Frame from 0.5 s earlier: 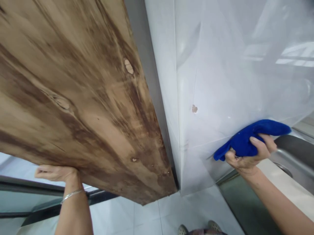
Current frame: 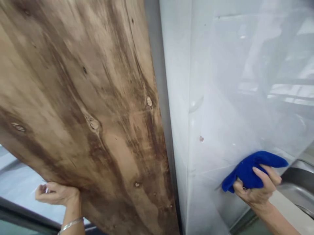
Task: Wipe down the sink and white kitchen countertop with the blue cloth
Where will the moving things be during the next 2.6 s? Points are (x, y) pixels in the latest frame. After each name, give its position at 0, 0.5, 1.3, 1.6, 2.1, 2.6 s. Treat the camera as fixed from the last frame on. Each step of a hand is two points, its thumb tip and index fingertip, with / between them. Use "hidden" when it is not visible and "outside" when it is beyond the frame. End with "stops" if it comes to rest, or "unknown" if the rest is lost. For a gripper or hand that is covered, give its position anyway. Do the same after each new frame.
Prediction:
blue cloth: (252, 169) (251, 170) outside outside (180, 194) (171, 126)
right hand: (236, 175)/(251, 170) (236, 175)/(253, 169) outside/(166, 231) (228, 202)/(218, 180) (228, 164)/(232, 154) (227, 165)/(226, 155)

